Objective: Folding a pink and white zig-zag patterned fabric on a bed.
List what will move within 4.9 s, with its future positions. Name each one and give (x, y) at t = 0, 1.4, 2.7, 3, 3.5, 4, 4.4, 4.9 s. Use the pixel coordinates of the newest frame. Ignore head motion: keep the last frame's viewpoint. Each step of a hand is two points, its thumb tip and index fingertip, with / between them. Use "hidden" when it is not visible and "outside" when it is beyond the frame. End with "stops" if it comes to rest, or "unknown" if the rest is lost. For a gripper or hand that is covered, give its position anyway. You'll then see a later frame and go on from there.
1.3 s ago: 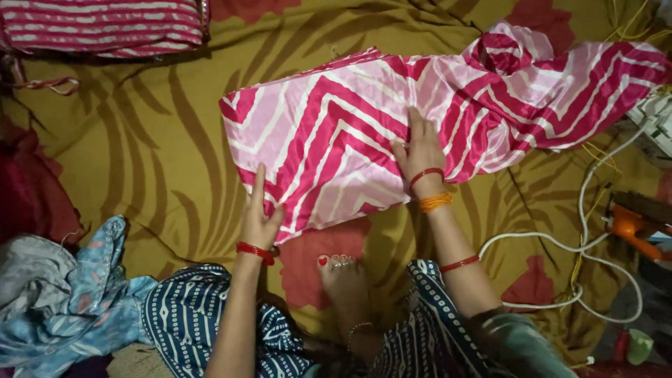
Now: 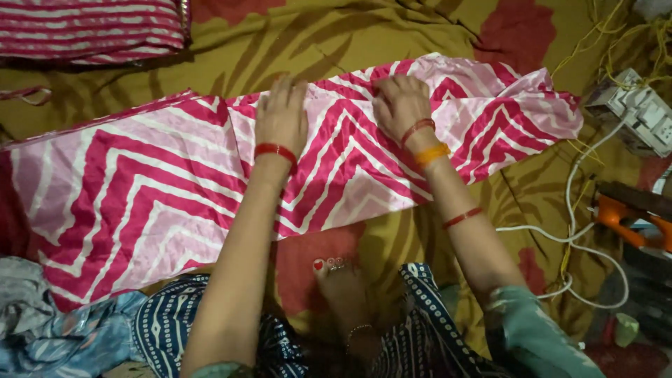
left hand: (300, 112)/(300, 82) (299, 114)/(298, 101) (306, 126)/(309, 115) (309, 123)/(309, 112) (314, 119)/(309, 110) (312, 118)/(310, 111) (311, 117)/(307, 110) (305, 110)/(298, 106)
right hand: (376, 101)/(376, 86) (466, 88)/(475, 82) (497, 43)/(507, 33) (423, 69)/(427, 63) (340, 113)/(340, 99) (402, 93)/(402, 84) (379, 110)/(383, 75) (431, 82)/(431, 75)

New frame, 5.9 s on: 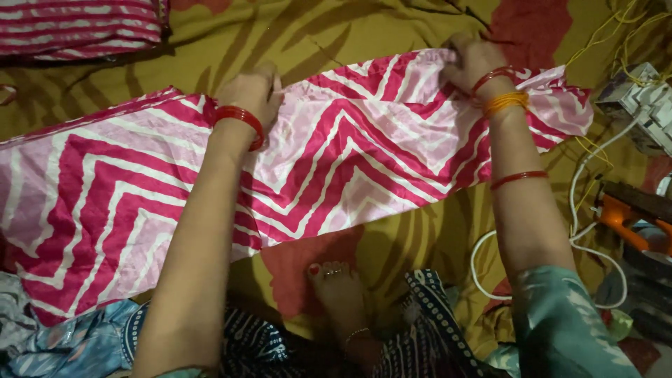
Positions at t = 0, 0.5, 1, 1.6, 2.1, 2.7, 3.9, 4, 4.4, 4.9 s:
left hand: (276, 95)/(270, 90) (305, 126)/(296, 95) (297, 126)/(291, 105) (270, 98)/(264, 89) (284, 135)/(280, 111) (282, 115)/(271, 80) (218, 106)/(200, 98) (225, 112)/(213, 106) (262, 139)/(239, 109) (251, 137)/(226, 103)
right hand: (447, 69)/(451, 40) (390, 87)/(387, 67) (434, 109)/(429, 98) (513, 36)/(518, 31) (341, 118)/(343, 94) (401, 129)/(411, 101) (397, 139)/(410, 111) (394, 136)/(407, 109) (296, 182)/(286, 145) (395, 105)/(414, 72)

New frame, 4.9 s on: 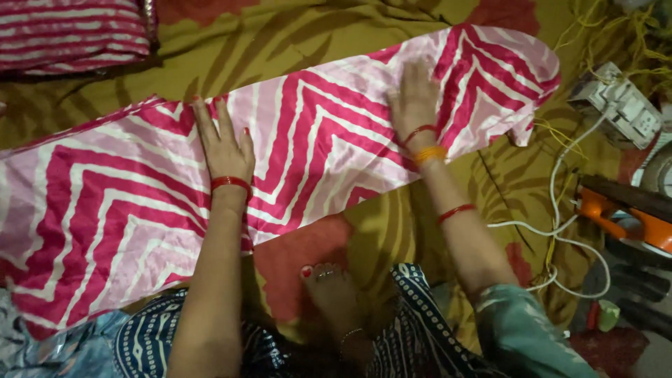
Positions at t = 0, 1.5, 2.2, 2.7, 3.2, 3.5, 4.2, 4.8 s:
left hand: (244, 131)/(218, 97) (298, 162)/(279, 128) (293, 168)/(276, 134) stops
right hand: (386, 97)/(403, 64) (353, 135)/(368, 96) (440, 142)/(451, 141) (418, 174)/(428, 174) (437, 150)/(438, 151) (413, 148)/(411, 152) (445, 153)/(428, 144) (490, 154)/(514, 148)

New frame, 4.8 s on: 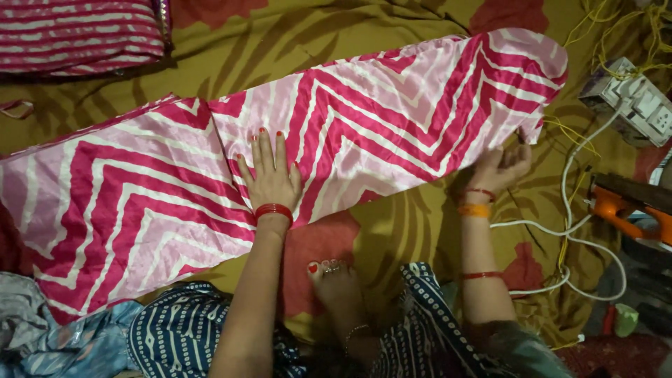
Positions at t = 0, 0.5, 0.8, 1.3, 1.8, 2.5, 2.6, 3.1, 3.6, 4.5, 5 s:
left hand: (294, 165)/(278, 133) (295, 163)/(278, 131) (294, 164)/(279, 131) (296, 164)/(281, 130) (296, 163)/(281, 130) (296, 162)/(280, 130) (296, 161)/(281, 129) (295, 163)/(279, 130) (295, 164)/(279, 130) (64, 212)/(30, 202) (40, 219)/(27, 224)
right hand: (493, 148)/(517, 141) (349, 175)/(354, 135) (413, 101)/(419, 73) (396, 54)/(398, 53) (386, 65)/(386, 61) (368, 67)/(371, 53) (340, 105)/(341, 78) (375, 117)/(393, 81) (324, 163)/(328, 123) (259, 224)/(237, 196) (258, 230)/(229, 200)

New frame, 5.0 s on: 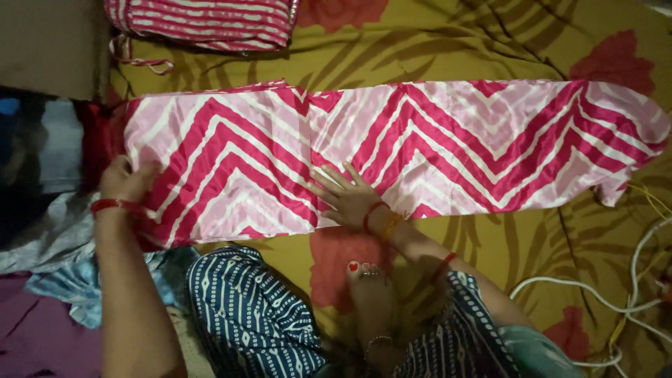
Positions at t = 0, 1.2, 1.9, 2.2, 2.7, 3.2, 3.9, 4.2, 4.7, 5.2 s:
pink and white zig-zag fabric: (368, 155) (451, 146) (454, 149) (450, 149) (408, 155) (312, 164) (295, 172) (298, 171) (301, 182) (306, 183)
left hand: (156, 163)/(144, 166) (431, 164)/(426, 153) (332, 173)/(310, 142) (319, 168)/(282, 149) (274, 168)/(249, 153) (226, 190)/(216, 173) (360, 223)/(362, 213) (363, 221)/(362, 212) (352, 234)/(352, 223) (360, 238)/(357, 224)
right hand: (323, 216)/(306, 183) (431, 157)/(410, 147) (454, 114)/(466, 97) (431, 122)/(442, 96) (397, 148)/(406, 114) (422, 150)/(427, 128) (483, 190)/(495, 191) (503, 216)/(511, 218) (505, 212)/(514, 205) (501, 213)/(515, 203)

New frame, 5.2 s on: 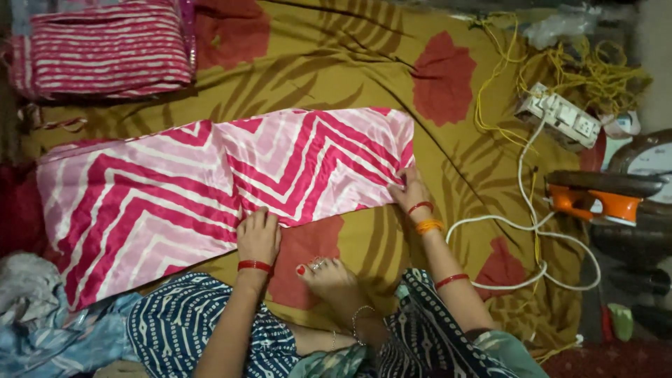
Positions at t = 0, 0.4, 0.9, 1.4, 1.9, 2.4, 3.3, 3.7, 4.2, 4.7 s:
pink and white zig-zag fabric: (220, 189) (218, 190) (209, 191) (231, 185) (228, 170) (227, 166) (227, 174) stops
left hand: (278, 228)/(273, 216) (275, 230)/(272, 217) (307, 234)/(304, 216) (317, 154)/(315, 142) (331, 161)/(337, 151) (339, 146)/(336, 130) (302, 164)/(291, 141) (302, 163)/(291, 140) (287, 174)/(290, 140) (299, 164)/(291, 139)
right hand: (391, 185)/(399, 176) (400, 187)/(404, 173) (396, 194)/(398, 184) (399, 143)/(401, 128) (378, 141)/(378, 138) (358, 136)/(355, 129) (347, 128)/(349, 103) (360, 121)/(360, 118) (345, 129)/(342, 125) (367, 139)/(361, 136)

